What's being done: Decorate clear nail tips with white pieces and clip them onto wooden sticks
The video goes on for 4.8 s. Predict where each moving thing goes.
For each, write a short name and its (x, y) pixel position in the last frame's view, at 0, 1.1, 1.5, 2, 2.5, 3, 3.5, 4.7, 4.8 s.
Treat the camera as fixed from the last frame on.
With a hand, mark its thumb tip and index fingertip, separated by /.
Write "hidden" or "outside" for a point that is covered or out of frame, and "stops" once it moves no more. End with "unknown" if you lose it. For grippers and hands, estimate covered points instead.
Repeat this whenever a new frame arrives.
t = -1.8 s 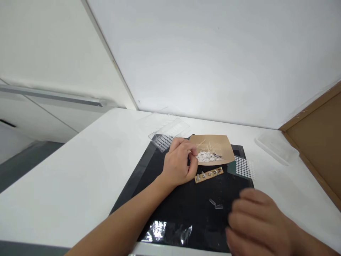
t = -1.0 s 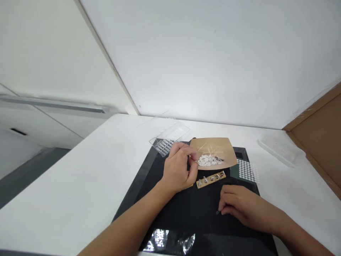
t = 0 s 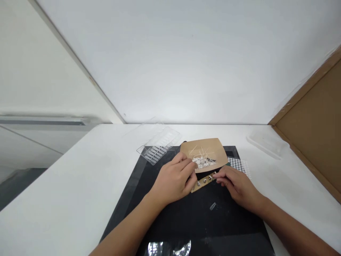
clear nail tip: (213, 176) (202, 187) (200, 184) hidden hidden hidden hidden hidden hidden
right hand: (221, 178)/(214, 180) (211, 197)/(207, 195) (210, 195)/(207, 195) (208, 195)/(205, 196) (209, 195)/(206, 196) (210, 193)/(207, 196) (210, 193)/(206, 196) (209, 193)/(204, 195) (209, 193)/(204, 194)

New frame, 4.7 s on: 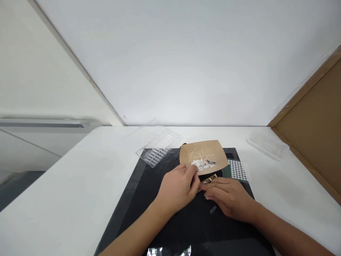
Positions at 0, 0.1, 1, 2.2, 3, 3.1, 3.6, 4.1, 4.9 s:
black nail file: hidden hidden hidden hidden (179, 136) (187, 140) (197, 148) stops
clear nail tip: hidden hidden hidden (212, 182) (208, 179) (209, 167) (200, 150) (197, 152) (197, 151)
left hand: (195, 174)/(196, 174) (195, 174)/(196, 174) (174, 160)/(172, 164) (169, 167)/(167, 171) (171, 156)/(170, 150) (179, 157)/(178, 149) (190, 161)/(192, 166) stops
right hand: (209, 195)/(204, 197) (209, 195)/(204, 197) (209, 197)/(207, 199) (218, 183)/(214, 184) (214, 181)/(211, 181) (212, 171)/(211, 172) (203, 148)/(204, 152) (200, 150)/(202, 155) (200, 149)/(202, 156)

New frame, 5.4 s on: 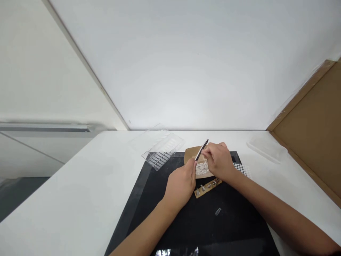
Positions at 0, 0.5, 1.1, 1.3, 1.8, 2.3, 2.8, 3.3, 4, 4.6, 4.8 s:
black nail file: (201, 151) (200, 149) (203, 150) (202, 150) (202, 148) (190, 146) (176, 155) (172, 165) stops
clear nail tip: (202, 152) (204, 148) (206, 149) (201, 155) (202, 152) (205, 153) (216, 170) (214, 176) (216, 180) hidden hidden
left hand: (195, 164)/(194, 170) (192, 162)/(192, 168) (195, 165)/(194, 171) (194, 165)/(194, 170) (193, 165)/(192, 169) (186, 158)/(183, 162) (176, 159)/(171, 165) (208, 174)/(207, 177) (216, 178)/(218, 182) (220, 184)/(216, 176) (221, 185)/(214, 175)
right hand: (204, 151)/(207, 158) (206, 148)/(209, 155) (207, 149)/(209, 156) (205, 151)/(207, 157) (204, 152)/(207, 158) (207, 153)/(210, 160) (220, 171)/(223, 176) (219, 176)/(222, 181) (218, 180)/(226, 189) (215, 190)/(221, 180) (215, 194)/(218, 181)

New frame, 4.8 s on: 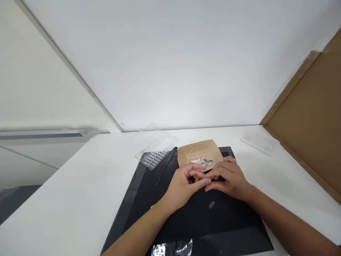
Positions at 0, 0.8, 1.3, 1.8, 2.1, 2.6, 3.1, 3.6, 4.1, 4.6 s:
left hand: (211, 180)/(206, 171) (208, 186)/(201, 179) (207, 191)/(201, 179) (204, 188)/(203, 180) (204, 188)/(202, 181) (202, 188)/(200, 182) (206, 186)/(207, 182) (207, 188)/(206, 190) (208, 185)/(207, 191) (197, 172)/(202, 165)
right hand: (205, 189)/(208, 176) (210, 183)/(210, 172) (210, 185)/(210, 172) (211, 189)/(210, 178) (208, 193)/(208, 181) (206, 192)/(208, 179) (205, 190)/(210, 179) (204, 189)/(211, 180) (210, 199)/(213, 177) (209, 210)/(210, 201)

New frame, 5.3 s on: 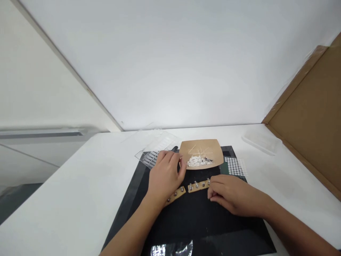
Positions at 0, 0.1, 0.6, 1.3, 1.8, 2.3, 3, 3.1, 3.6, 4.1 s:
black nail file: (174, 149) (174, 149) (174, 149) (168, 154) (168, 153) (196, 152) (195, 152) (194, 152) (193, 153) (191, 154)
clear nail tip: (209, 198) (208, 190) (214, 178) (217, 167) (212, 170) (211, 171) (202, 150) (201, 150) stops
left hand: (181, 160)/(183, 161) (178, 159)/(178, 162) (175, 162)/(172, 164) (165, 165)/(160, 168) (161, 160)/(160, 163) (189, 160)/(191, 155) (190, 161)/(190, 157) (189, 161)/(190, 157) (191, 161)/(192, 157) (190, 161)/(192, 159)
right hand: (213, 197)/(212, 200) (214, 193)/(210, 195) (217, 178)/(217, 179) (219, 165)/(222, 170) (216, 169)/(219, 174) (215, 170)/(217, 174) (204, 149)/(206, 154) (203, 150)/(205, 155) (202, 150)/(204, 154) (199, 150)/(202, 156)

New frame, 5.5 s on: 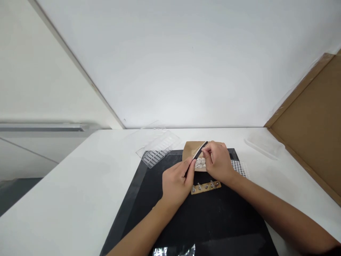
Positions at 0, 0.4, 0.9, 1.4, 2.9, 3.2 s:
black nail file: (197, 155) (196, 155) (197, 154) (197, 155) (179, 147) (176, 153)
clear nail tip: (202, 150) (199, 153) (197, 156) (198, 156) (206, 162) (215, 170)
left hand: (194, 162)/(196, 161) (194, 162)/(196, 160) (194, 162)/(196, 160) (193, 162)/(196, 160) (177, 153)/(175, 153) (173, 159)/(169, 164)
right hand: (203, 152)/(205, 156) (202, 152)/(204, 157) (200, 153)/(202, 159) (200, 153)/(203, 159) (209, 160)/(212, 166) (219, 169)/(223, 176)

